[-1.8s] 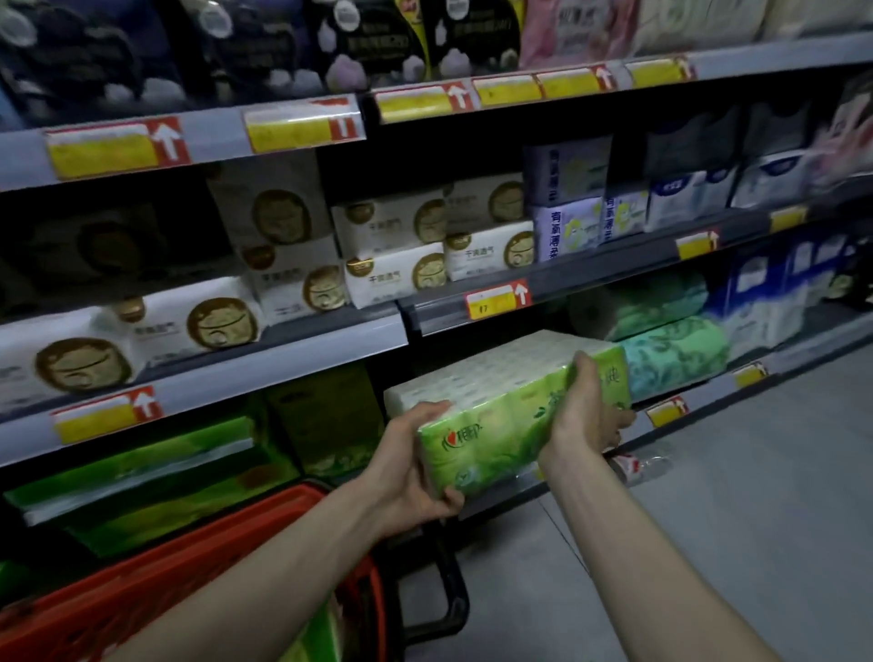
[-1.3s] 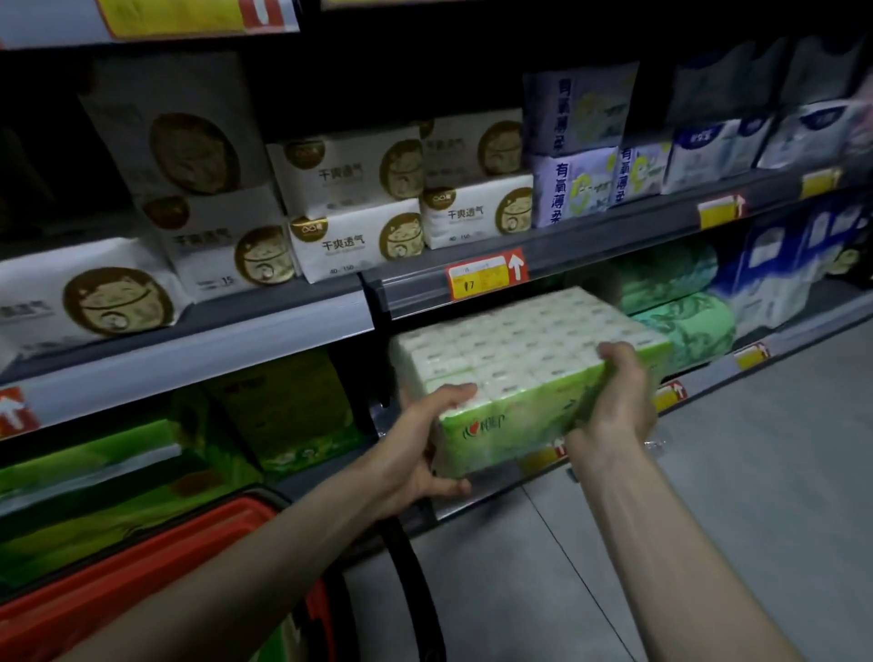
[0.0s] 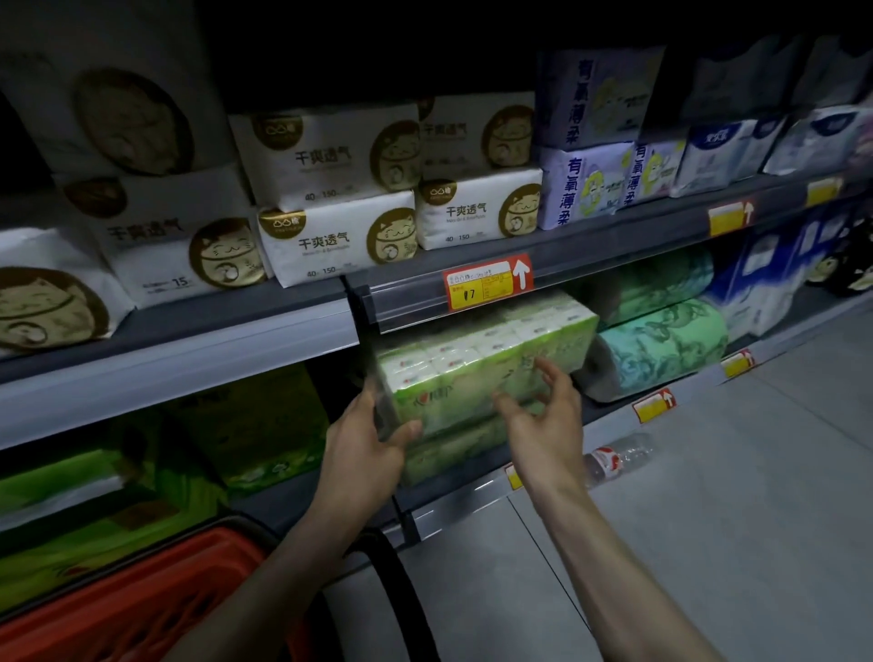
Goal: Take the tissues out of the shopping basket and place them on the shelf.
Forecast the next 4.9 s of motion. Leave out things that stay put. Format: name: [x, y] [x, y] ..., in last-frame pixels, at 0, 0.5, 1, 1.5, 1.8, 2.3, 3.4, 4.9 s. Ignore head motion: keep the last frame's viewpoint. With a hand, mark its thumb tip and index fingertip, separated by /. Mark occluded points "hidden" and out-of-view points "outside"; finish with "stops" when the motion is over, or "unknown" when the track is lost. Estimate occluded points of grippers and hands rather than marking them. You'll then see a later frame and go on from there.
green and white tissue multipack: [484, 362] [480, 343] [485, 338] stops
left hand: [420, 420]/[392, 372] [406, 385]/[389, 368] [398, 411]/[358, 374] outside/[70, 656] outside outside outside outside
right hand: [500, 390]/[538, 354] [456, 400]/[506, 337] [442, 408]/[452, 379] outside/[117, 621] outside outside outside outside

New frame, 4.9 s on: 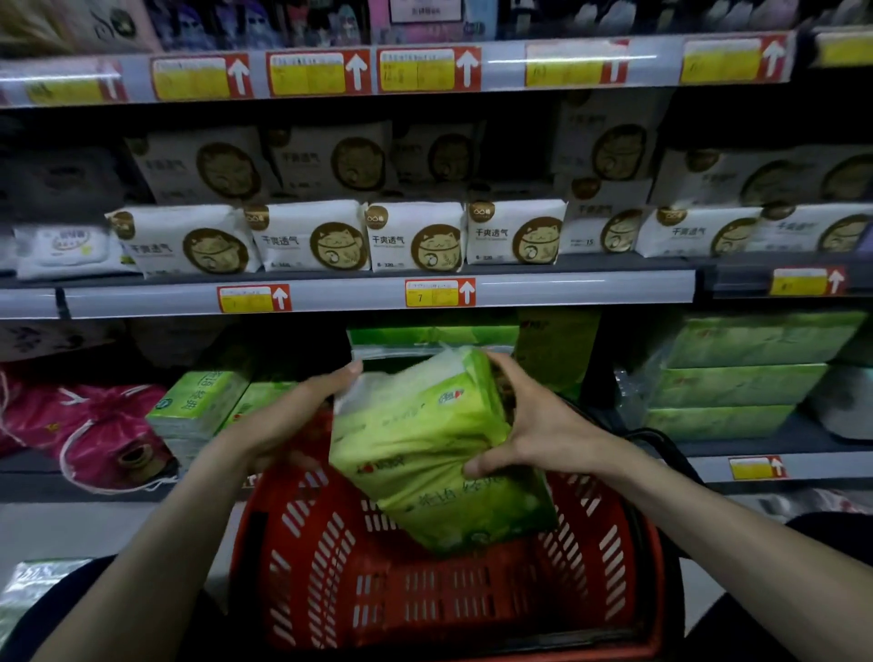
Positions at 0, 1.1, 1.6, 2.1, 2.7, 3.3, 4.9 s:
soft lime-green tissue bag: [436, 448] [637, 434] [640, 396] [607, 352] [602, 354] [587, 365] [543, 371]
left hand: [362, 356]/[357, 383] [620, 463]/[567, 357] [642, 421]/[586, 351] [617, 336]/[577, 328] [607, 318]/[564, 343] [589, 352]/[570, 383] [544, 403]/[539, 416]

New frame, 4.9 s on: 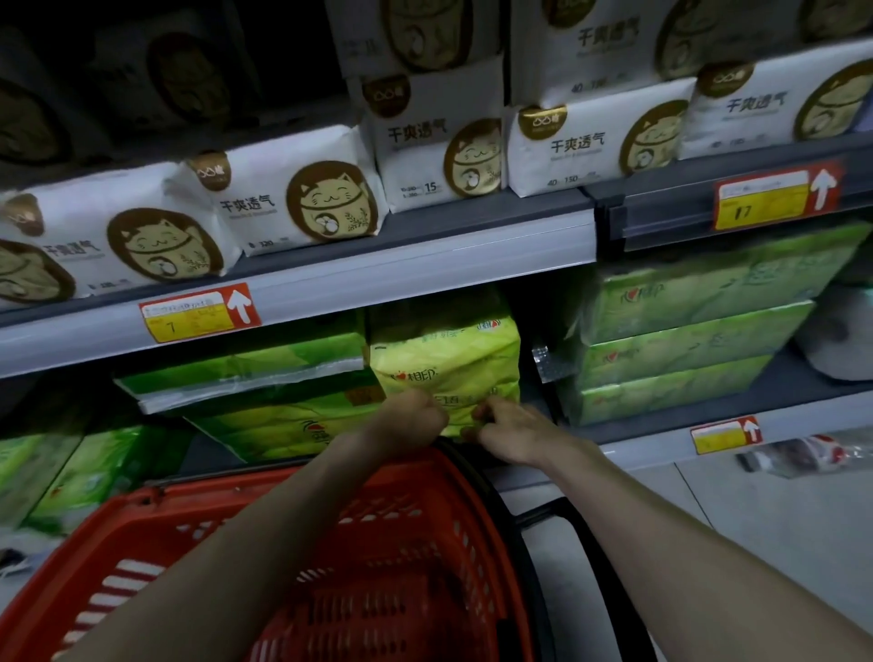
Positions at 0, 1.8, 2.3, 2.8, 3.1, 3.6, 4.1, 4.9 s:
left hand: [438, 412]/[438, 426] outside unknown
right hand: [463, 428]/[476, 410] outside unknown

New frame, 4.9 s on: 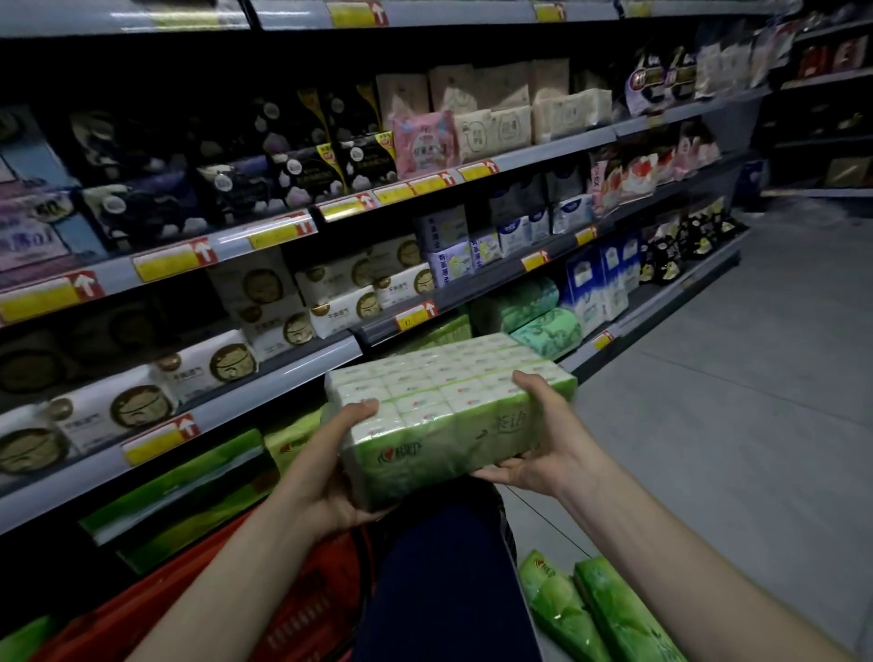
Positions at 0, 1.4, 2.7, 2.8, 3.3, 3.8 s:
green and white tissue multipack: [447, 414] [429, 354] stops
left hand: [385, 407]/[385, 422] [395, 355]/[401, 366] [391, 384]/[398, 391] [390, 383]/[397, 391] [398, 396]/[402, 393] [457, 387]/[469, 382]
right hand: [497, 378]/[496, 408] [454, 327]/[460, 351] [441, 350]/[437, 358] [440, 349]/[435, 358] [442, 350]/[433, 357] [491, 366]/[479, 371]

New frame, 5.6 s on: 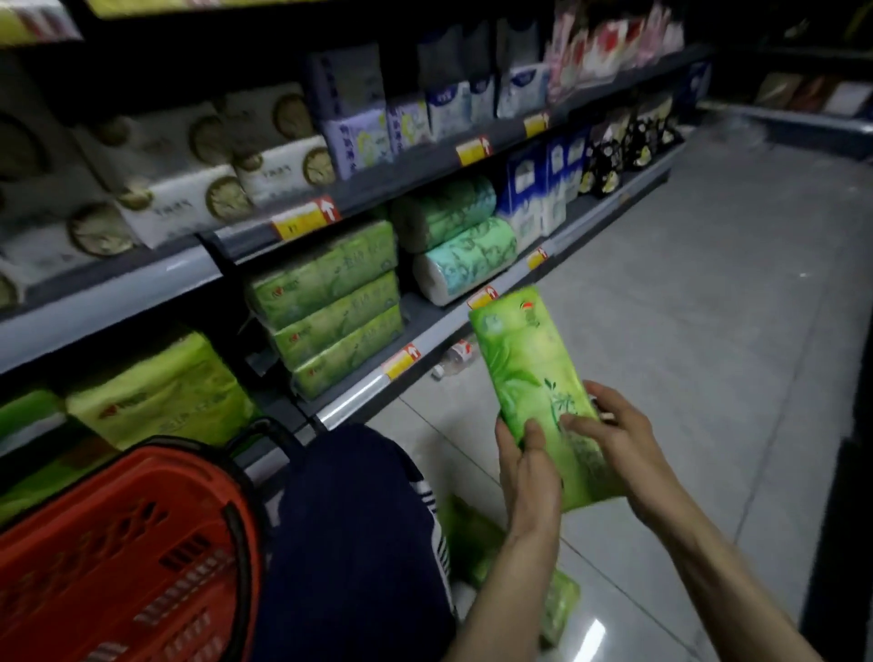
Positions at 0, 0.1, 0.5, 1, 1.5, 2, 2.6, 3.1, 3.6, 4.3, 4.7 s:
slim green pocket-tissue pack: [546, 396] [527, 342] [47, 430] outside outside outside outside outside outside stops
right hand: [556, 423]/[568, 387] [550, 377]/[550, 336] [75, 455]/[119, 362] outside outside outside outside outside outside outside outside

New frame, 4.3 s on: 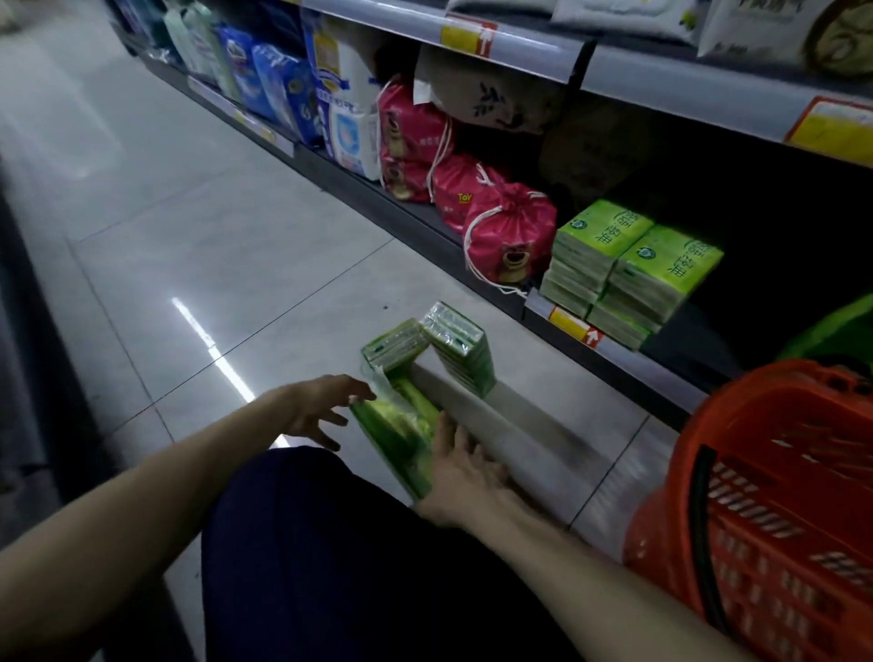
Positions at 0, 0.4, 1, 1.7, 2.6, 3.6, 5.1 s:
slim green pocket-tissue pack: [458, 347] [455, 333] [481, 344] [517, 286] [669, 259] [681, 249] [684, 245]
left hand: [365, 398]/[367, 402] [428, 357]/[401, 293] [467, 323]/[462, 297] [504, 275]/[502, 283] [642, 244]/[634, 246] [651, 248]/[633, 241] [383, 326]/[386, 343]
right hand: [409, 508]/[445, 410] [438, 375]/[457, 352] [504, 356]/[503, 326] [522, 335]/[541, 274] [688, 268]/[717, 267] [689, 264]/[738, 252] [413, 330]/[432, 317]

